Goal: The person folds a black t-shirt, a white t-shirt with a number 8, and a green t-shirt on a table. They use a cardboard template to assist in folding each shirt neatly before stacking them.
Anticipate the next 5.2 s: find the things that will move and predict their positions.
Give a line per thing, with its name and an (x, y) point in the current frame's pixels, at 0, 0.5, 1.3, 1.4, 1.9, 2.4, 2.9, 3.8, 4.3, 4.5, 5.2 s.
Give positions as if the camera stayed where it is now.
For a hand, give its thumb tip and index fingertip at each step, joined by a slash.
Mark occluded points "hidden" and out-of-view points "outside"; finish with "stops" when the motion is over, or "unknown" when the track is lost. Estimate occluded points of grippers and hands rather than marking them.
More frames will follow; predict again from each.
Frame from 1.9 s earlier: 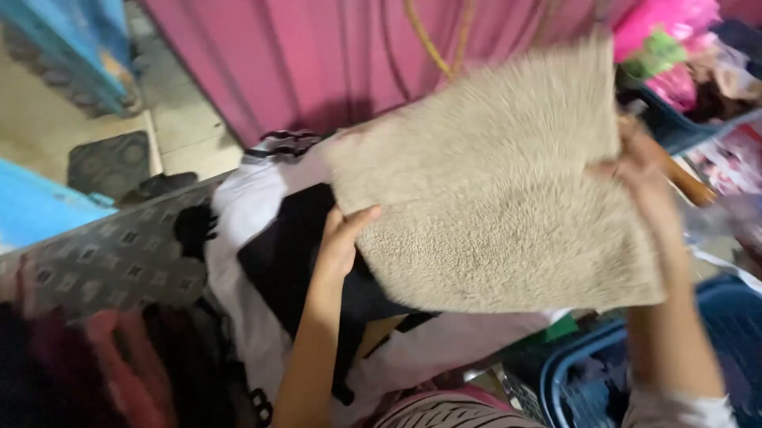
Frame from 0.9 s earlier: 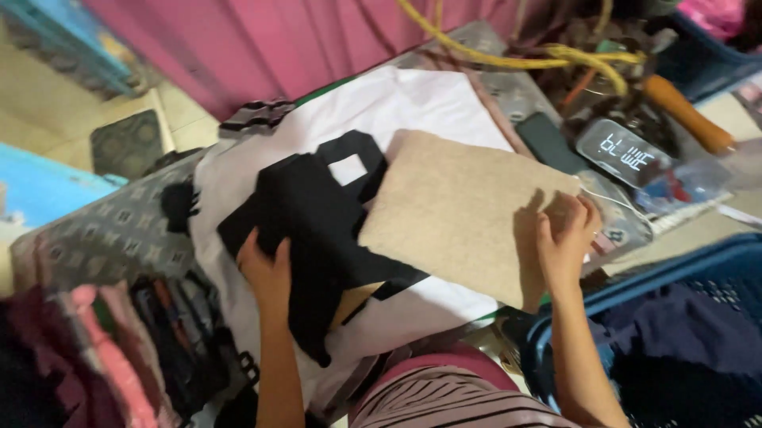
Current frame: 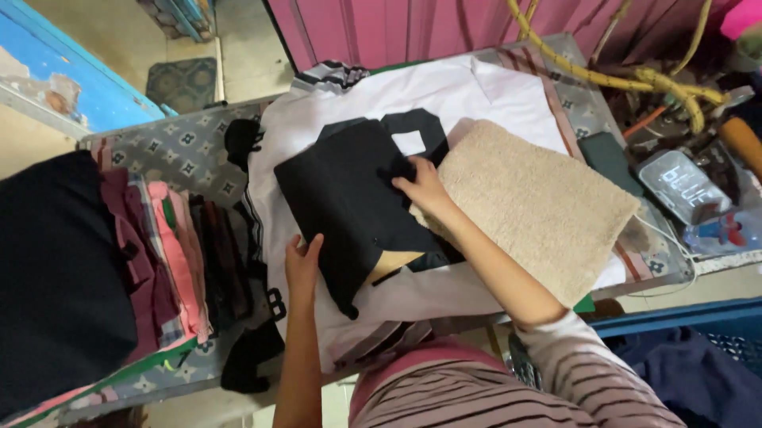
black folded shirt: (351, 202) (344, 204) (484, 168) (506, 195) (510, 211) (552, 171) (514, 212) (520, 200) (510, 197) (509, 193) (511, 205)
cardboard folding template: (392, 263) (381, 267) hidden hidden hidden (457, 250) hidden hidden (438, 146) (419, 133) (271, 132)
left hand: (323, 233)/(297, 238) (323, 222)/(315, 217) (448, 233)/(415, 214) (493, 247)/(459, 230) (517, 263)/(492, 248) (482, 139)/(481, 113) (508, 144)/(512, 143) (522, 139)/(524, 126) (438, 158)/(431, 163) (413, 133)/(410, 135) (211, 126)/(172, 120)
right hand: (391, 179)/(410, 159) (364, 176)/(385, 158) (543, 108)/(509, 81) (551, 147)/(527, 118) (542, 178)/(539, 163) (594, 257)/(599, 208) (446, 246)/(462, 280) (503, 214)/(521, 179) (501, 220)/(519, 183) (503, 221)/(522, 186) (582, 246)/(592, 235)

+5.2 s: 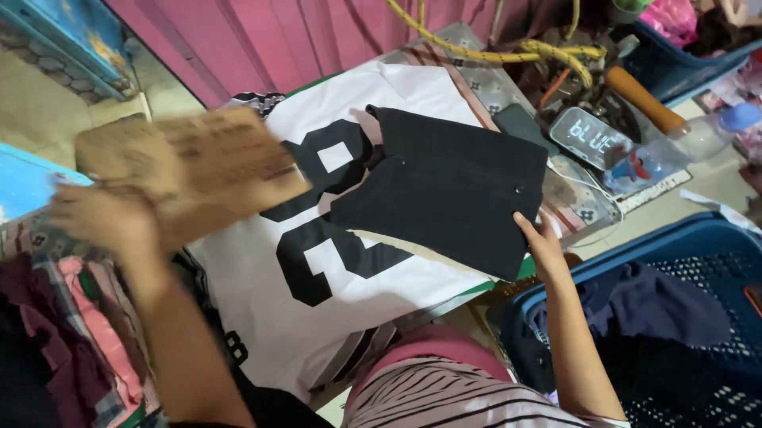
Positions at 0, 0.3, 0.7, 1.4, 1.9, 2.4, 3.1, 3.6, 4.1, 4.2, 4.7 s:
beige folded towel: (411, 250) (418, 250) (432, 253) outside (11, 277) (136, 194) stops
black folded shirt: (446, 190) (448, 189) (466, 187) outside outside (44, 211) stops
cardboard folding template: (196, 172) (241, 184) (241, 184) (241, 184) (241, 184) (247, 175) (273, 219) (268, 234) (255, 219) stops
white jersey with number 28: (327, 226) (327, 226) (327, 226) (327, 226) (327, 226) (327, 226) (327, 226) (327, 226) (327, 226) (318, 221) (351, 197)
left hand: (125, 180)/(79, 184) (392, 173)/(384, 175) (398, 168)/(397, 171) outside outside outside (265, 352)/(253, 345) (278, 371)/(267, 379) (296, 376)/(304, 370) (307, 379)/(306, 367) (264, 360)/(281, 355)
right hand: (516, 214)/(526, 202) (521, 216)/(510, 216) (527, 216)/(514, 215) (131, 67)/(123, 85) (87, 174)/(87, 170) (252, 157)/(272, 117) (349, 220)/(340, 201) (346, 228)/(335, 211) (344, 287)/(330, 290) (346, 374)/(337, 377) (425, 277)/(420, 262)

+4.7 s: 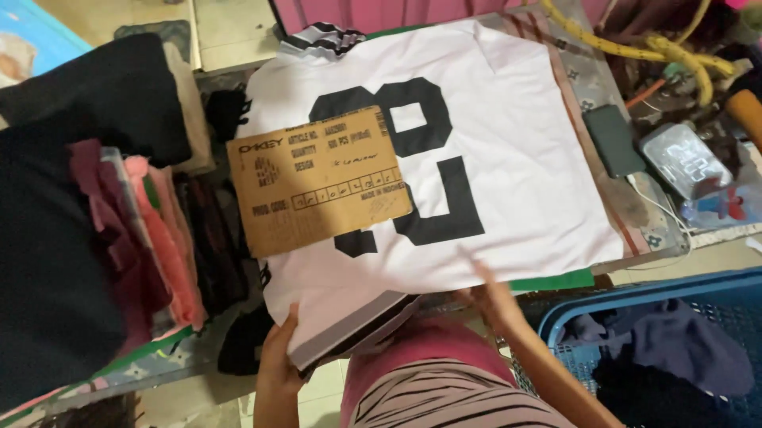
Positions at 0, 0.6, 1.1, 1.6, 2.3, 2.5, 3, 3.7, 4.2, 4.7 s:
white jersey with number 28: (435, 166) (426, 145) (417, 154) (413, 148) (425, 152) (423, 154) (410, 156) (425, 171) stops
left hand: (293, 307)/(307, 305) (270, 150)/(270, 162) (383, 149)/(368, 121) (353, 140)/(335, 117) (281, 133)/(269, 133) (282, 74)/(259, 61) (231, 80)/(225, 80) (301, 222)/(288, 225) (245, 174)/(251, 182) (269, 233)/(263, 245)
right hand: (470, 264)/(463, 247) (573, 150)/(567, 153) (373, 262)/(359, 227) (373, 242)/(361, 216) (393, 174)/(395, 165) (446, 88)/(455, 75) (556, 43)/(550, 43) (507, 169)/(509, 160) (373, 150)/(374, 141) (357, 209)/(353, 175)

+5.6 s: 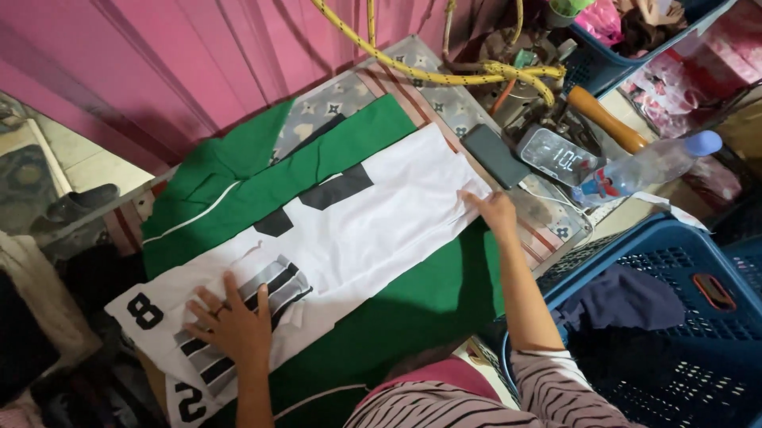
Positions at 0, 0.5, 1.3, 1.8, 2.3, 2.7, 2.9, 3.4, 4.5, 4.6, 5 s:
cardboard folding template: (152, 374) hidden hidden hidden hidden hidden hidden hidden hidden hidden (370, 320)
white jersey with number 28: (316, 262) (273, 286) (262, 297) (371, 238) (368, 235) (369, 239) (369, 236) (373, 241) (372, 242) (372, 239) (376, 230)
left hand: (262, 287)/(227, 277) (254, 267)/(251, 264) (183, 345)/(179, 350) (355, 356)/(349, 339) (292, 304)/(294, 311) (319, 308)/(313, 312) (320, 318)/(315, 319) (334, 271)/(326, 268) (330, 254)/(339, 264) (335, 267)/(333, 266) (311, 286)/(315, 277)
right hand: (462, 194)/(488, 208) (283, 353)/(252, 320) (329, 254)/(325, 243) (361, 257)/(353, 220) (407, 316)/(419, 298) (419, 310)/(420, 308) (419, 326)/(422, 326) (405, 281)/(409, 277) (407, 282)/(416, 287) (401, 275)/(409, 269) (416, 294)/(420, 277)

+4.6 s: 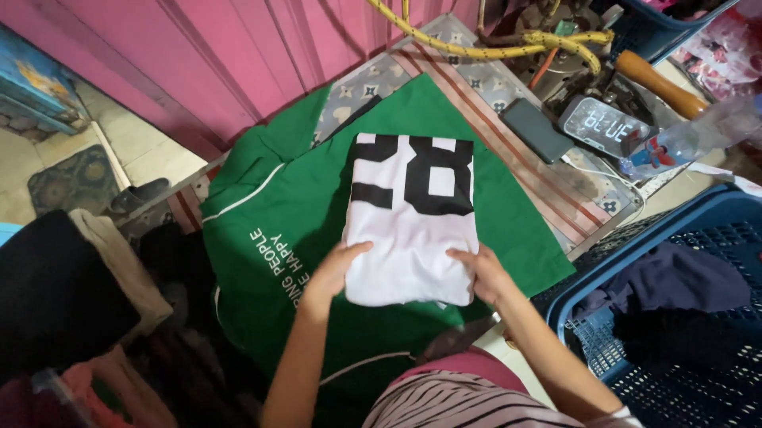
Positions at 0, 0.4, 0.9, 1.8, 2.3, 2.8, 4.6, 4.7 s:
cardboard folding template: hidden (417, 286) (413, 298) (451, 299) (477, 300) hidden (322, 259) (318, 258)
white jersey with number 28: (411, 219) (415, 209) (417, 207) (398, 201) (406, 243) (215, 301) outside outside
left hand: (379, 242)/(376, 242) (356, 261)/(359, 253) (355, 275)/(344, 255) (367, 342)/(358, 329) (363, 312)/(364, 292) outside unknown
right hand: (443, 250)/(450, 246) (458, 269)/(462, 253) (441, 296)/(456, 250) (402, 228)/(386, 209) (394, 275)/(361, 258) unknown

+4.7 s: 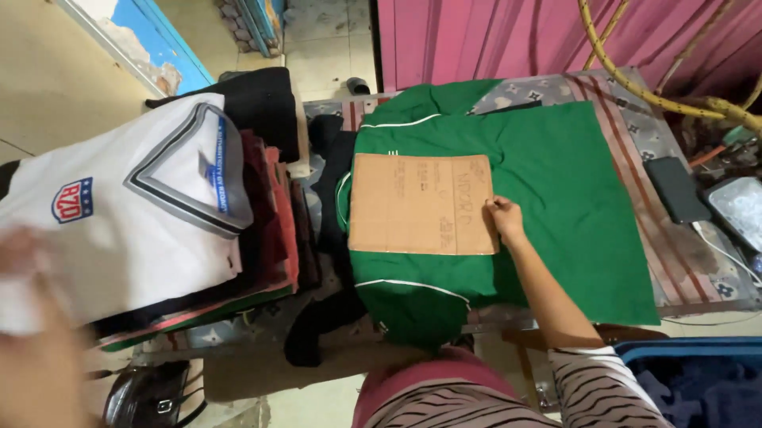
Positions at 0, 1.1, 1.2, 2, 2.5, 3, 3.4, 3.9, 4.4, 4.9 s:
cardboard folding template: (423, 204) (428, 181) stops
white jersey with number 28: (119, 214) (161, 208) stops
green long-sleeved shirt: (502, 208) (487, 203) (486, 207) (488, 188) (489, 178) (495, 174) (492, 183) (488, 188) (489, 196) (482, 187)
left hand: (114, 265)/(90, 259) (404, 352)/(409, 357) (390, 356)/(404, 354) (354, 180)/(349, 190) (430, 181)/(418, 161) (379, 189)/(375, 185) (386, 219)/(368, 211) (388, 206)/(376, 214) (375, 209)/(373, 217) (376, 206)/(365, 220)
right hand: (488, 202)/(486, 203) (607, 284)/(652, 272) (616, 285)/(648, 275) (618, 171)/(612, 174) (452, 256)/(445, 227) (438, 234)/(447, 204) (436, 75)/(426, 66) (435, 57)/(452, 63) (429, 95)/(434, 82) (429, 43)/(434, 49)

